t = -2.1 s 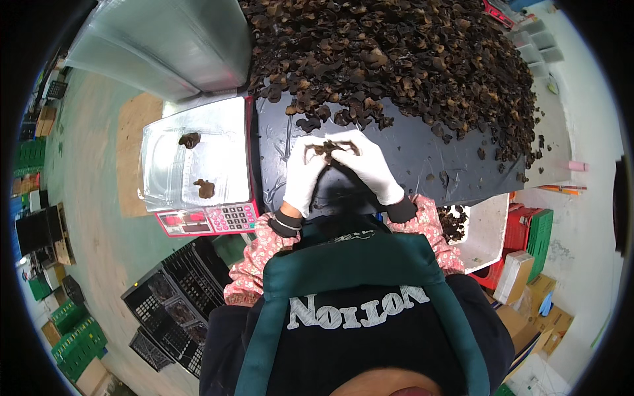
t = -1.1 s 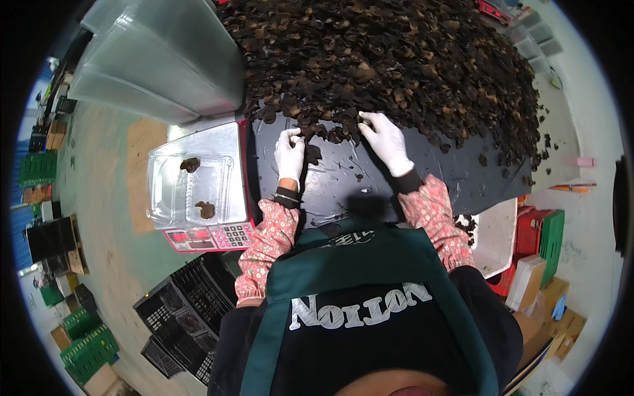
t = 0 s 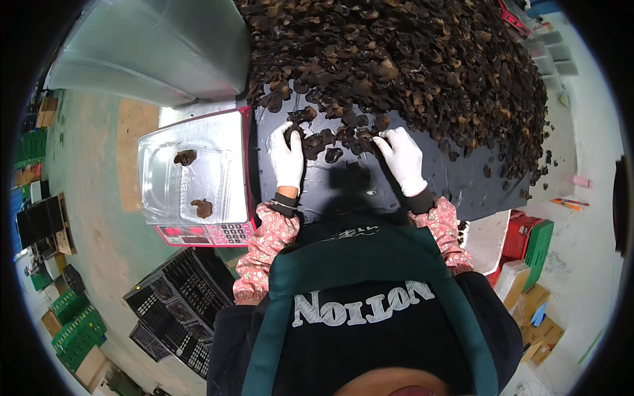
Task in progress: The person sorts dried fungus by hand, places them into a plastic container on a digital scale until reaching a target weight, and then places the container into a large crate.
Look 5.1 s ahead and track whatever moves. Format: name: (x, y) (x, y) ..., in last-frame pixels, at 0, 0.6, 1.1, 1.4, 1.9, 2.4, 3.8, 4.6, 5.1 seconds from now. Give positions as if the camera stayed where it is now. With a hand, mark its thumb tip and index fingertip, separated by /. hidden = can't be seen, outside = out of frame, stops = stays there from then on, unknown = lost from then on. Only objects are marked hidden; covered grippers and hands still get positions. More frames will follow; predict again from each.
left hand: (297, 133)/(291, 124) (289, 129)/(268, 117) (296, 136)/(292, 111) (305, 139)/(298, 127) (306, 127)/(299, 108) (304, 145)/(302, 137) (286, 93)/(280, 89) (310, 111)/(309, 103) (285, 110)/(289, 111)
right hand: (376, 139)/(384, 137) (263, 104)/(249, 92) (322, 142)/(304, 131) (341, 101)/(336, 80) (365, 151)/(362, 138) (300, 92)/(301, 80) (395, 165)/(414, 144) (353, 163)/(350, 152) (357, 171)/(364, 140)

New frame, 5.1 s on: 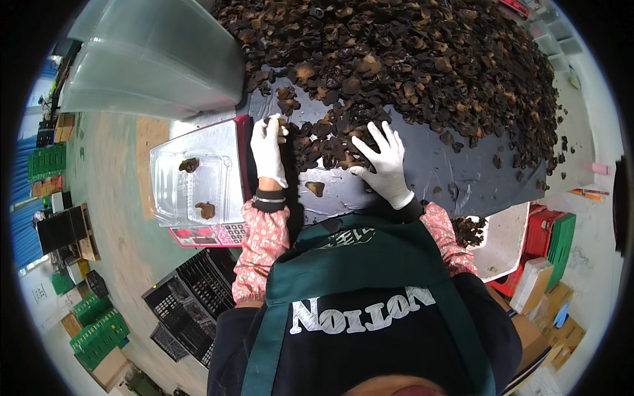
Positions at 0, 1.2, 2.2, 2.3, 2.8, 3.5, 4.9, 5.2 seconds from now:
left hand: (275, 117)/(280, 118) (307, 137)/(299, 129) (304, 132)/(313, 136) (301, 133)/(311, 139) (297, 134)/(310, 143) (345, 134)/(344, 124) (344, 162)/(348, 144) (309, 126)/(301, 113)
right hand: (353, 169)/(355, 137) (393, 145)/(395, 134) (391, 155)/(393, 144) (386, 147)/(392, 132) (339, 152)/(345, 121) (481, 211)/(489, 206) (422, 146)/(416, 138) (405, 150)/(401, 139)

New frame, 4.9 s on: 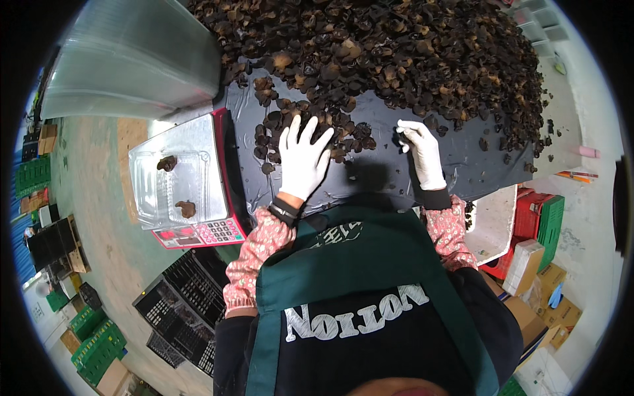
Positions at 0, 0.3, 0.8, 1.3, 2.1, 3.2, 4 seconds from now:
handful of dark dried fungus: hidden hidden hidden (280, 146) (269, 142) (181, 188) (184, 190)
left hand: (327, 150)/(330, 131) (290, 115)/(281, 102) (262, 119)/(251, 110) (279, 171)/(254, 152) (259, 159)/(254, 150) (182, 212)/(156, 195) (291, 177)/(259, 152)
right hand: (407, 130)/(400, 123) (389, 135)/(385, 125) (325, 136)/(322, 133) (339, 172)/(335, 124) (289, 141)/(279, 129) (178, 192)/(157, 188) (339, 181)/(347, 135)

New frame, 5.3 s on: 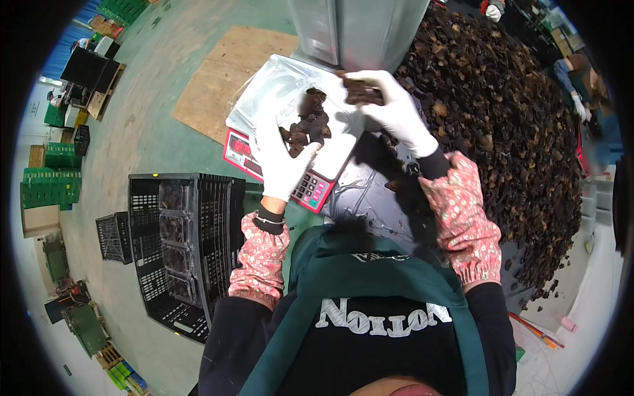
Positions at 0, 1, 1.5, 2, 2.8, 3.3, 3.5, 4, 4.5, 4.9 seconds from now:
handful of brown dried fungus: (362, 92) (321, 118) (321, 118) (321, 118) hidden hidden hidden hidden hidden hidden
left hand: (315, 148)/(269, 112) (304, 141)/(295, 124) (363, 176)/(369, 162) (391, 151)/(388, 127) (386, 155)/(392, 133) (393, 175)/(396, 158) (394, 173)/(395, 156) (394, 177)/(400, 161) (413, 168)/(417, 157) (291, 120)/(281, 101)
right hand: (361, 107)/(352, 79) (357, 126)/(355, 112) (402, 115)/(412, 95) (419, 174)/(420, 171) (421, 139)/(419, 131) (390, 143)/(395, 122) (411, 142)/(410, 137) (439, 174)/(444, 163) (427, 167)/(433, 155) (442, 151)/(452, 136)

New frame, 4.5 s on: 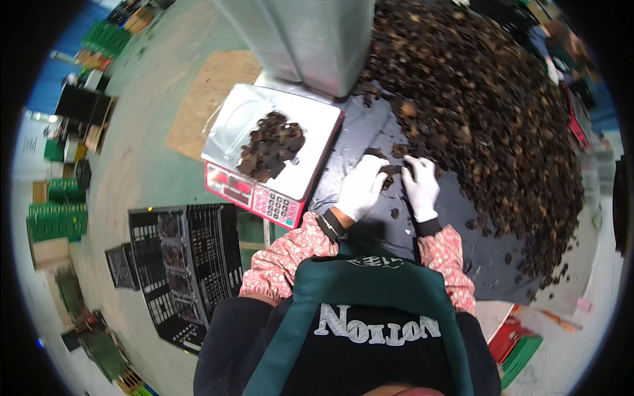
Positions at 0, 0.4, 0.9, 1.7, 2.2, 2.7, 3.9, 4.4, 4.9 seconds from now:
tan dried fungus piece: (368, 194) (368, 194) (368, 194) (368, 194) (368, 194) (368, 194) (367, 197) (361, 187) (354, 190)
left hand: (383, 174)/(386, 163) (250, 149)/(238, 133) (279, 173)/(234, 149) (258, 160)/(250, 145) (287, 159)/(278, 136) (230, 149)/(233, 144) (364, 193)/(370, 185) (355, 186)/(354, 195) (356, 191)/(353, 183)
right hand: (404, 169)/(409, 156) (414, 151)/(424, 133) (266, 158)/(253, 129) (304, 133)/(290, 120) (314, 133)/(307, 123) (435, 197)/(430, 192) (398, 158)/(394, 152) (378, 156)/(381, 148) (404, 170)/(404, 165)

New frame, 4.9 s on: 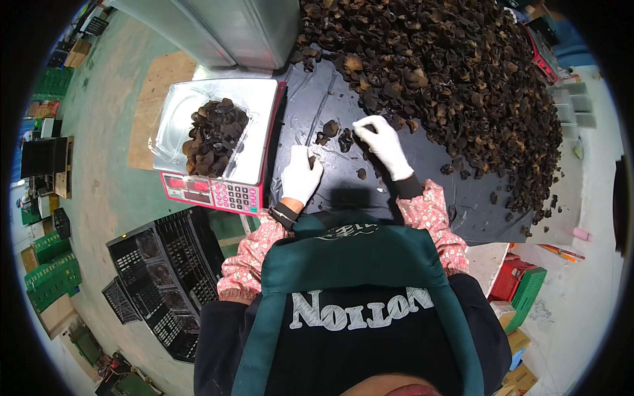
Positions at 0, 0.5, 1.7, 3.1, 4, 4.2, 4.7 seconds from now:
left hand: (315, 162)/(309, 154) (327, 143)/(319, 137) (321, 162)/(322, 150) (333, 184)/(337, 171) (213, 209)/(215, 196) (213, 218)/(214, 206) (211, 217)/(212, 205)
right hand: (358, 128)/(358, 123) (352, 126)/(352, 117) (356, 143)/(352, 138) (334, 119)/(336, 119) (245, 136)/(228, 112) (209, 118)/(188, 120) (209, 101)/(202, 95)

